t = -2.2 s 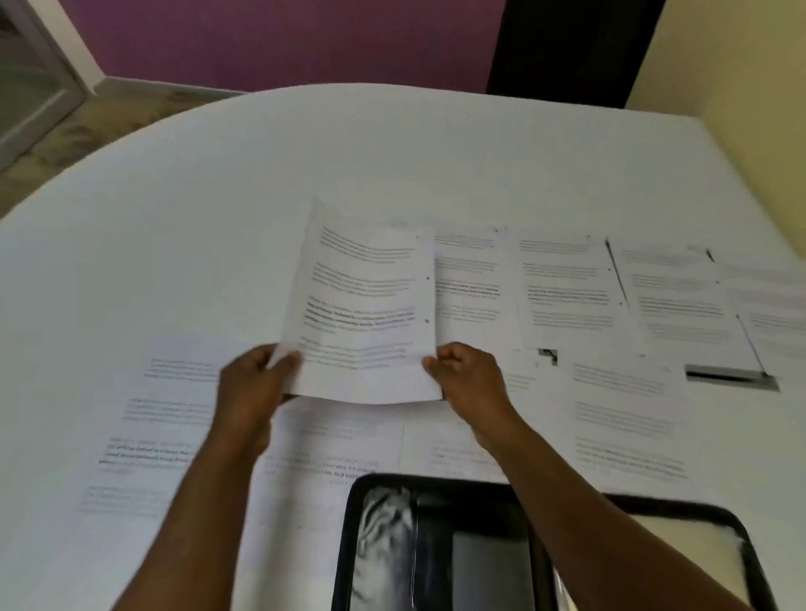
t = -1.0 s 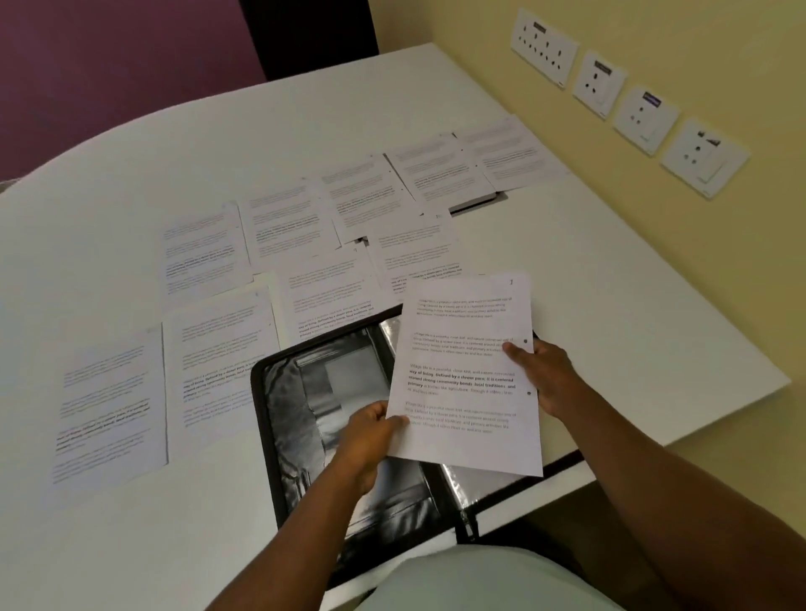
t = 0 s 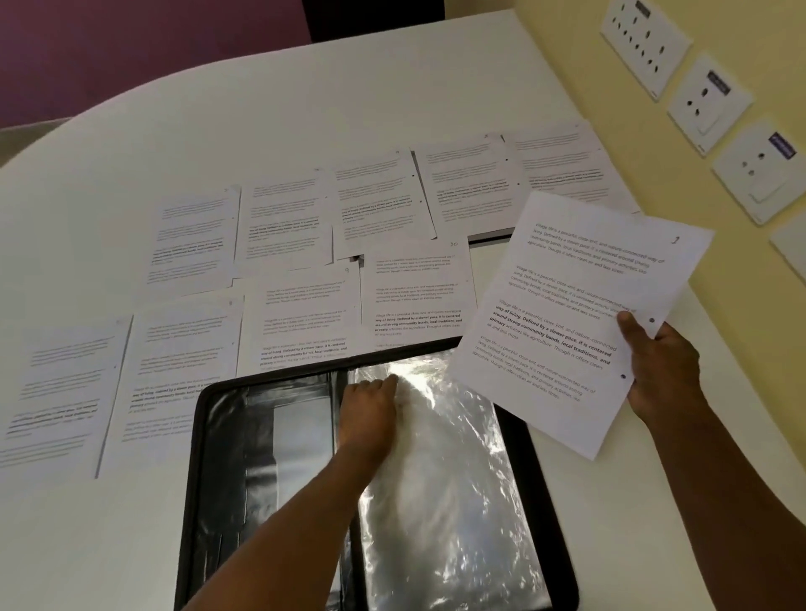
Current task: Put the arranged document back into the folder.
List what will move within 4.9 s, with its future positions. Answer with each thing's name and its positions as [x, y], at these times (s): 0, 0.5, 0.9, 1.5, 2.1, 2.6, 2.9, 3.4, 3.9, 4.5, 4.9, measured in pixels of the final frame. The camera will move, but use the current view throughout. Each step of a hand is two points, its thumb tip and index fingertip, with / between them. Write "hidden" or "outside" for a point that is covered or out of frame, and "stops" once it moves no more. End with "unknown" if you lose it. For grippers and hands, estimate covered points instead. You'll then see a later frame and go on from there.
printed paper sheet numbered 1: [573, 315] [567, 260] [544, 221] [425, 227] [413, 275] [407, 299] [405, 312] [403, 322] [408, 357] [415, 372] [431, 426]
clear plastic sleeve: [443, 485] [443, 461] [442, 455] [433, 444] [435, 452] stops
left hand: [386, 411]/[395, 397] [415, 383]/[416, 382] [412, 389]/[416, 372] [402, 385]/[407, 375] [376, 378]/[385, 369] [377, 369]/[381, 366] [371, 371]/[377, 368] [427, 369]/[424, 375] [441, 350]/[439, 357] [448, 348]/[445, 353] [447, 344]/[446, 351]
right hand: [625, 312]/[623, 308] [606, 263]/[606, 261] [576, 233]/[577, 225] [456, 240]/[454, 238] [449, 260]/[451, 260] [437, 274]/[439, 269] [433, 289]/[432, 281] [426, 298]/[430, 296] [428, 319]/[431, 317] [433, 327]/[434, 323] [445, 350]/[447, 343]

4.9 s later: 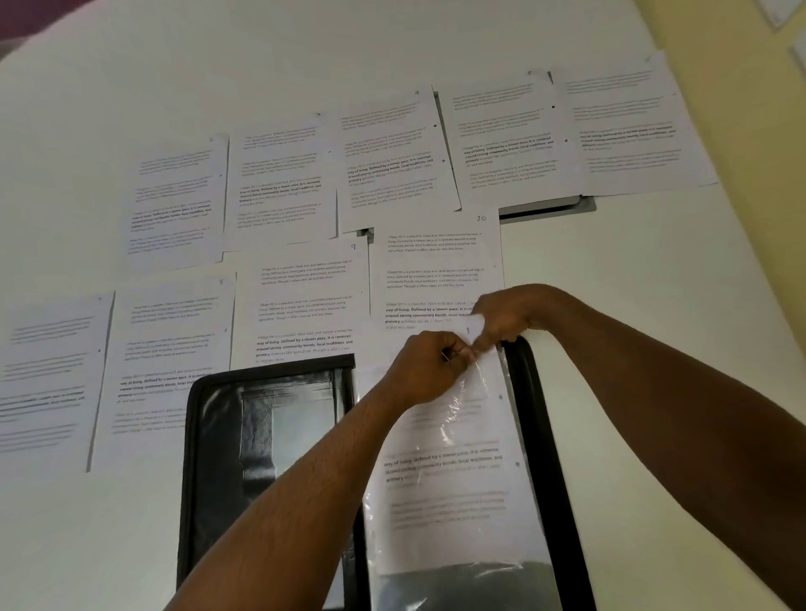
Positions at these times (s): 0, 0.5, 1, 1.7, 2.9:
printed paper sheet numbered 1: [447, 441] [451, 487] [454, 496] [313, 573] [260, 491]
clear plastic sleeve: [453, 485] [453, 487] [456, 496] [312, 590] [257, 490]
left hand: [471, 352]/[469, 360] [466, 353]/[464, 360] [446, 364]/[447, 339] [348, 527]/[327, 443] [141, 374]/[123, 362]
right hand: [468, 356]/[469, 345] [484, 352]/[472, 364] [478, 395]/[493, 406] [318, 474]/[304, 470] [207, 371]/[220, 352]

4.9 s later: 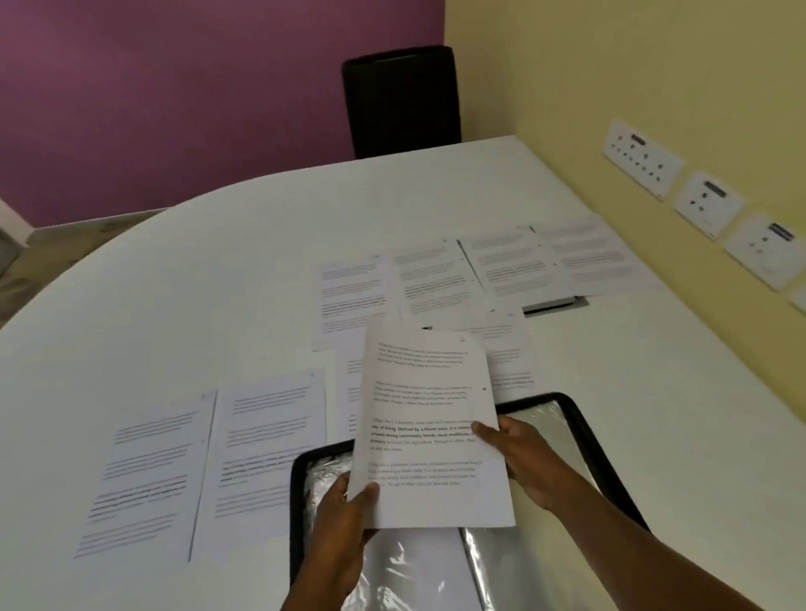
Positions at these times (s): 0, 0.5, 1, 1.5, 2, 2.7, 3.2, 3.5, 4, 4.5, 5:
printed paper sheet numbered 2: [428, 422] [566, 430] [643, 382] [610, 327] [561, 296] [486, 333] [492, 343] [486, 358] [485, 375] [489, 374] [494, 398]
clear plastic sleeve: [548, 529] [548, 529] [557, 531] [555, 510] [556, 502] [560, 498] [552, 509] [552, 506] [548, 505] [550, 500] [553, 501]
left hand: [376, 490]/[374, 469] [469, 491]/[464, 475] [481, 453]/[483, 432] [496, 443]/[494, 435] [516, 439]/[501, 430] [502, 430]/[504, 432] [475, 438]/[480, 434] [472, 431]/[479, 429] [474, 432]/[479, 431] [497, 426]/[506, 422] [500, 420]/[508, 419]
right hand: [471, 426]/[467, 421] [613, 415]/[610, 408] [691, 377]/[688, 375] [644, 330]/[642, 326] [591, 305]/[588, 301] [517, 341]/[517, 332] [524, 339]/[516, 333] [517, 354]/[508, 347] [516, 362]/[505, 357] [516, 367]/[505, 361] [515, 368]/[512, 369]

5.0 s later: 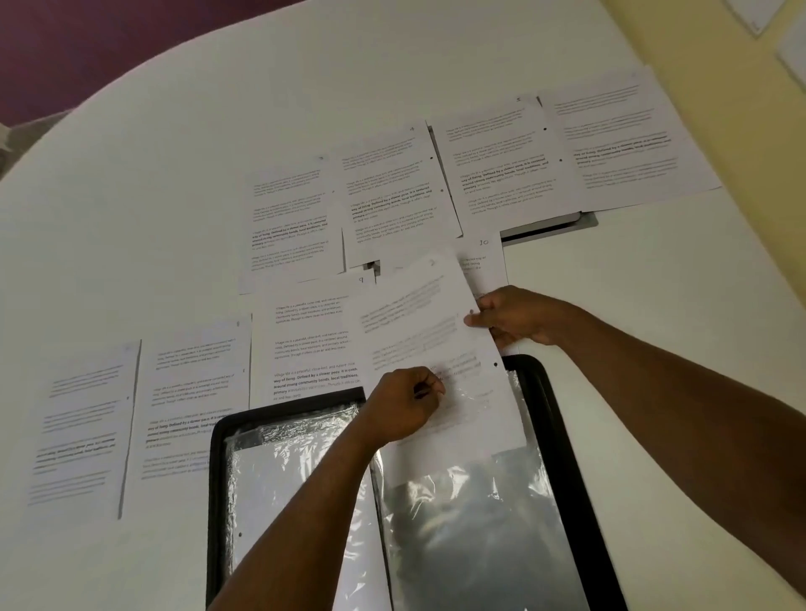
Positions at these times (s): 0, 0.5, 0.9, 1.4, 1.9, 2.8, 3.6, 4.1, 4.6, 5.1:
printed paper sheet numbered 2: [431, 365] [457, 433] [467, 479] [472, 499] [473, 497] [326, 512] [340, 490] stops
printed paper sheet numbered 3: [292, 220] [292, 220] [292, 220] [292, 220] [292, 220] [292, 220] [292, 220] [292, 220] [280, 221] [282, 302]
clear plastic sleeve: [475, 504] [474, 501] [472, 501] [475, 499] [475, 496] [325, 520] [338, 488] stops
left hand: [434, 394]/[443, 393] [436, 395]/[445, 393] [433, 395]/[442, 393] [437, 394]/[442, 392] [428, 419]/[411, 380] [219, 538]/[224, 536] [253, 430]/[244, 409] [253, 275]/[221, 277] [223, 257]/[227, 256] [217, 386]/[212, 370]
right hand: [464, 325]/[462, 324] [477, 365]/[483, 362] [470, 363]/[466, 358] [469, 373]/[477, 373] [493, 448]/[520, 460] [323, 545]/[324, 519] [308, 407]/[315, 387] [323, 263]/[341, 246] [315, 242]/[322, 236] [349, 368]/[344, 361]

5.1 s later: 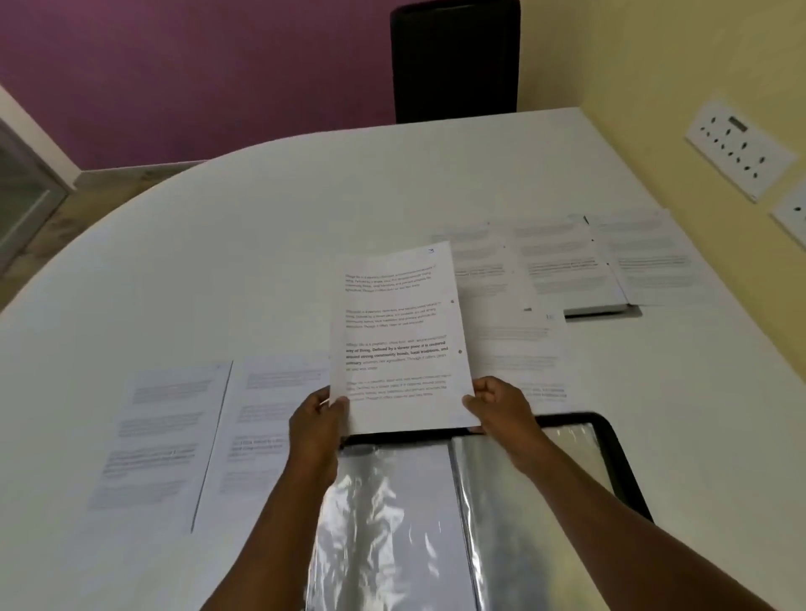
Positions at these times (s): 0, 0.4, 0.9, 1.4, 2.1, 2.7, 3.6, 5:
printed paper sheet numbered 3: [398, 340] [494, 476] [647, 461] [707, 400] [655, 339] [636, 309] [535, 334] [511, 387]
clear plastic sleeve: [535, 529] [535, 529] [535, 529] [516, 556] [511, 578] [514, 577] [517, 585] [515, 597]
left hand: [344, 402]/[339, 387] [415, 551]/[417, 532] [494, 507]/[483, 477] [495, 492]/[505, 473] [522, 452]/[512, 447] [513, 447]/[519, 441] [536, 467]/[540, 447] [491, 440]/[498, 439]
right hand: [464, 399]/[462, 393] [558, 498]/[550, 492] [728, 464]/[723, 455] [767, 408]/[762, 404] [697, 347]/[692, 346] [671, 324]/[667, 322] [569, 354]/[565, 346] [541, 374]/[531, 367]

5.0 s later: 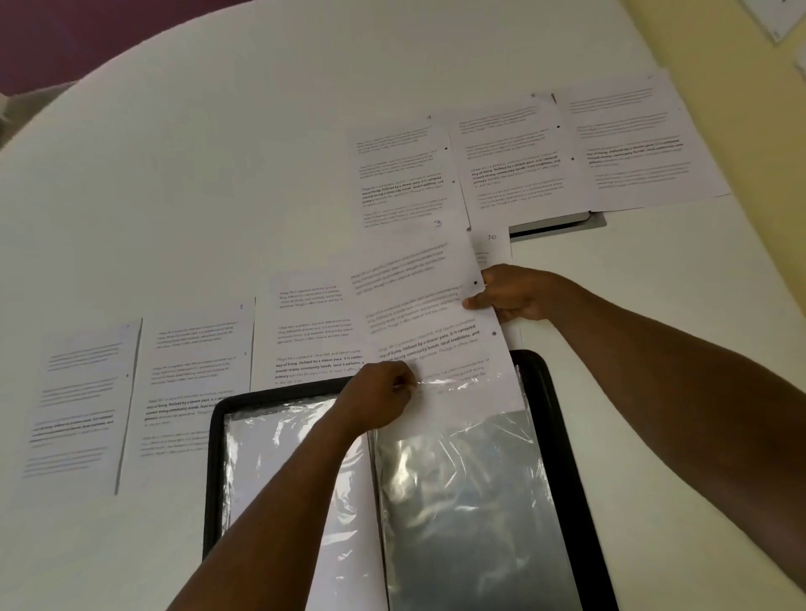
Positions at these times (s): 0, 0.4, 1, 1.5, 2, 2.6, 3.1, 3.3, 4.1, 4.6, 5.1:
printed paper sheet numbered 3: [428, 328] [432, 341] [438, 338] [447, 377] [454, 408] [464, 496] [468, 512] [476, 531] outside [296, 555] [301, 511]
clear plastic sleeve: [472, 501] [471, 501] [470, 495] [471, 496] [470, 497] [466, 496] [470, 510] [479, 529] outside [293, 562] [297, 511]
left hand: [405, 387]/[414, 385] [435, 394]/[434, 397] [496, 387]/[490, 393] [497, 372]/[502, 378] [439, 391]/[442, 390] [442, 381]/[443, 381] [434, 383]/[435, 384] [434, 414]/[410, 369] [238, 566]/[259, 532] [298, 553]/[284, 500] [339, 394]/[332, 371]
right hand: [463, 310]/[459, 300] [470, 326]/[466, 319] [476, 313]/[475, 312] [492, 349]/[494, 346] [476, 332]/[480, 333] [475, 376]/[471, 379] [494, 353]/[507, 372] [496, 446]/[512, 450] [247, 546]/[260, 539] [324, 574]/[309, 508] [382, 400]/[393, 379]

